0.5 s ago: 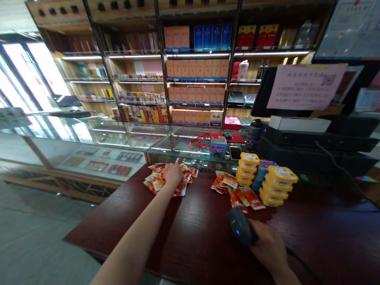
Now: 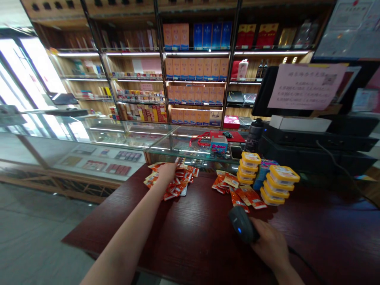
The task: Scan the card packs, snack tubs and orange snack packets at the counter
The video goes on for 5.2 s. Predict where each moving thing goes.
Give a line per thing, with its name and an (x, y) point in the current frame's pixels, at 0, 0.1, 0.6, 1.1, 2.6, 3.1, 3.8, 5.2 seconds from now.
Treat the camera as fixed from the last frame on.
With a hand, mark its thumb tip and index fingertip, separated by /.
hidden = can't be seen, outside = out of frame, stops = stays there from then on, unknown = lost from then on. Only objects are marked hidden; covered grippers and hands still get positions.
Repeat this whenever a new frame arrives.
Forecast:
dark gray handheld barcode scanner: (243, 226) (244, 225) (238, 212) (231, 206) (236, 221) (236, 222) (236, 222) (228, 203)
orange snack packet: hidden hidden (201, 181) (201, 182) (218, 178) hidden hidden hidden
right hand: (256, 233)/(247, 222) (256, 234)/(247, 222) (241, 222)/(238, 211) (226, 216)/(225, 207) (247, 229)/(240, 219) (247, 229)/(240, 219) (247, 230)/(240, 221) (222, 212)/(223, 204)

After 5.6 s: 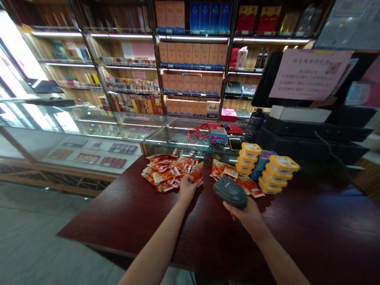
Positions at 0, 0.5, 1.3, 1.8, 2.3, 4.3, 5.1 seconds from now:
dark gray handheld barcode scanner: (230, 192) (232, 207) (233, 206) (234, 208) (233, 208) (221, 198) (231, 208)
orange snack packet: (197, 173) (201, 176) (219, 164) stops
left hand: (201, 179)/(194, 182) (199, 175)/(194, 179) (219, 171)/(217, 169) (195, 171)/(191, 162) (188, 163)/(189, 166) (201, 179)/(196, 172) (204, 177)/(197, 175)
right hand: (223, 202)/(225, 203) (242, 214)/(237, 205) (245, 215)/(238, 205) (243, 214)/(238, 207) (243, 215)/(238, 207) (218, 208)/(217, 197) (242, 214)/(236, 199)

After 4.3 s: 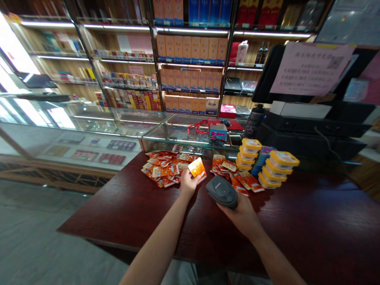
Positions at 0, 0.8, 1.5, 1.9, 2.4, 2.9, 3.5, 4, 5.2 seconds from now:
dark gray handheld barcode scanner: (222, 192) (232, 203) (239, 199) (238, 201) (235, 201) (236, 200) (236, 201) (231, 190) (235, 206)
orange snack packet: (197, 169) (201, 169) (226, 161) (225, 162) hidden hidden hidden hidden hidden
orange snack packet: hidden hidden (192, 156) (192, 156) (195, 159) (190, 155) (201, 170) (198, 170) (206, 175)
left hand: (201, 175)/(196, 168) (204, 172)/(197, 171) (226, 162)/(228, 162) (222, 170)/(225, 160) (194, 164)/(195, 161) (193, 153)/(194, 156) (200, 172)/(198, 174) (202, 177)/(196, 169) (209, 179)/(201, 176)
right hand: (219, 203)/(218, 192) (242, 208)/(236, 194) (248, 203)/(243, 192) (247, 204)/(242, 193) (247, 208)/(240, 197) (247, 208)/(241, 197) (246, 210)/(240, 198) (224, 200)/(225, 190) (245, 212)/(241, 205)

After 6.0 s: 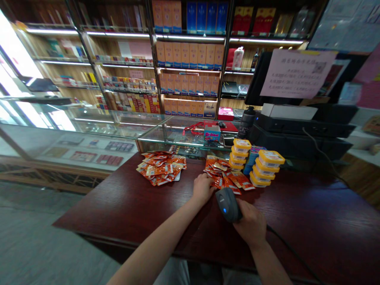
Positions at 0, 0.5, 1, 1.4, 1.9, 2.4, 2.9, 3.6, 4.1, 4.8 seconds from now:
dark gray handheld barcode scanner: (228, 205) (229, 206) (228, 206) (223, 204) (208, 204) (212, 210) (232, 202) (233, 204) stops
orange snack packet: hidden hidden (143, 174) (179, 175) (174, 176) (176, 177) (207, 179) (213, 181) (203, 182) (203, 182)
left hand: (216, 188)/(215, 184) (172, 169)/(169, 165) (148, 171)/(148, 176) (171, 168)/(169, 171) (168, 172)/(168, 174) (168, 172)/(168, 174) (200, 174)/(197, 175) (211, 187)/(208, 183) (186, 179)/(185, 174) (175, 165)/(175, 168)
right hand: (237, 210)/(233, 203) (238, 211)/(234, 203) (237, 212)/(234, 203) (229, 211)/(226, 203) (208, 215)/(206, 208) (219, 219)/(215, 214) (239, 207)/(237, 200) (240, 209)/(237, 200) stops

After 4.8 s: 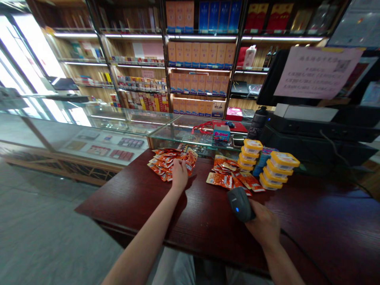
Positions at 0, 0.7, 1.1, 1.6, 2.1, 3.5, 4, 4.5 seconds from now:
dark gray handheld barcode scanner: (240, 205) (235, 201) (230, 197) (228, 187) (229, 184) (243, 204) stops
orange snack packet: (188, 159) (194, 169) (196, 163) (203, 168) (199, 168) (228, 173) (229, 177) (220, 179)
left hand: (184, 162)/(185, 164) (187, 165)/(192, 162) (195, 170)/(190, 169) (199, 172)/(197, 171) (197, 171)/(194, 171) (233, 170)/(227, 168) (235, 175)/(231, 173) (211, 170)/(211, 170)
right hand: (249, 211)/(246, 202) (241, 208)/(238, 199) (234, 203)/(232, 195) (221, 195)/(224, 190) (219, 191)/(224, 194) (247, 206)/(247, 200) stops

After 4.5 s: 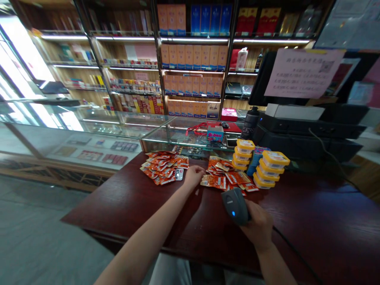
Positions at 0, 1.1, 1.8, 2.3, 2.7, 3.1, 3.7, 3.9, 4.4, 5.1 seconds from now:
dark gray handheld barcode scanner: (235, 206) (233, 205) (225, 201) (217, 193) (218, 202) (234, 210) (237, 211) stops
orange snack packet: hidden hidden (193, 168) (193, 170) (192, 170) (201, 173) (216, 177) (217, 178) hidden hidden
right hand: (240, 210)/(240, 203) (239, 208)/(236, 200) (229, 208)/(227, 198) (212, 204)/(213, 198) (224, 212)/(221, 203) (244, 215)/(239, 207) (245, 215)/(241, 208) (245, 217)/(242, 208) stops

